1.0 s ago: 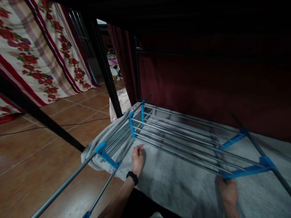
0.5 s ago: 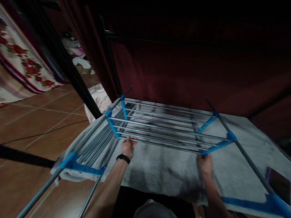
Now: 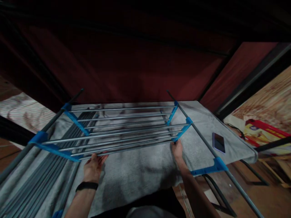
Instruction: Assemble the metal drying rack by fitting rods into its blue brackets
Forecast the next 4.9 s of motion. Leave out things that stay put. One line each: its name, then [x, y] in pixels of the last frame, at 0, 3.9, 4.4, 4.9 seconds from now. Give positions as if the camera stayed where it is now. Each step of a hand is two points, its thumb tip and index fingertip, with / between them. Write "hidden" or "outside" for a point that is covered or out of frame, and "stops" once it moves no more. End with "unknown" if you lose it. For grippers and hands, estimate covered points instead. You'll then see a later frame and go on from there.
right hand: [173, 143]/[173, 140] [159, 159]/[159, 153] stops

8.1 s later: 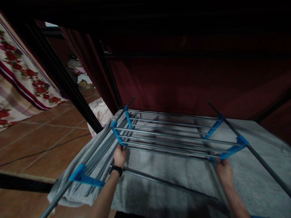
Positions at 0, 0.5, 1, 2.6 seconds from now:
metal drying rack with blue brackets: [166, 145] [165, 137] stops
right hand: [216, 159]/[216, 161] [210, 150]/[211, 151] unknown

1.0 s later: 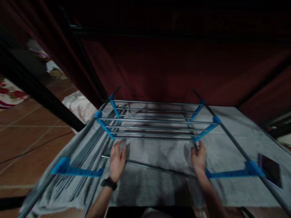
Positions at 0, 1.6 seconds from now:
left hand: [124, 149]/[122, 142] [148, 174]/[150, 169]

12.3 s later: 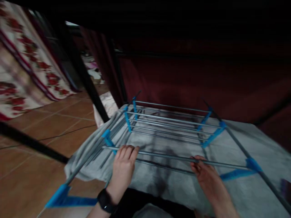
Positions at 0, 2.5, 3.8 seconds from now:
metal drying rack with blue brackets: [166, 130] [159, 132] [154, 134]
left hand: [128, 157]/[137, 149] [104, 146]/[109, 145] [104, 149]/[112, 138]
right hand: [199, 164]/[197, 162] [183, 160]/[178, 156] [111, 147]/[108, 143]

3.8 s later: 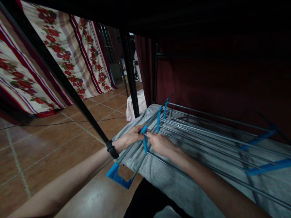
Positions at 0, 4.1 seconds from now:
metal drying rack with blue brackets: [193, 139] [201, 140]
gray metal rod: [209, 171] [201, 162]
right hand: [150, 140]/[146, 136] [202, 119]/[198, 116]

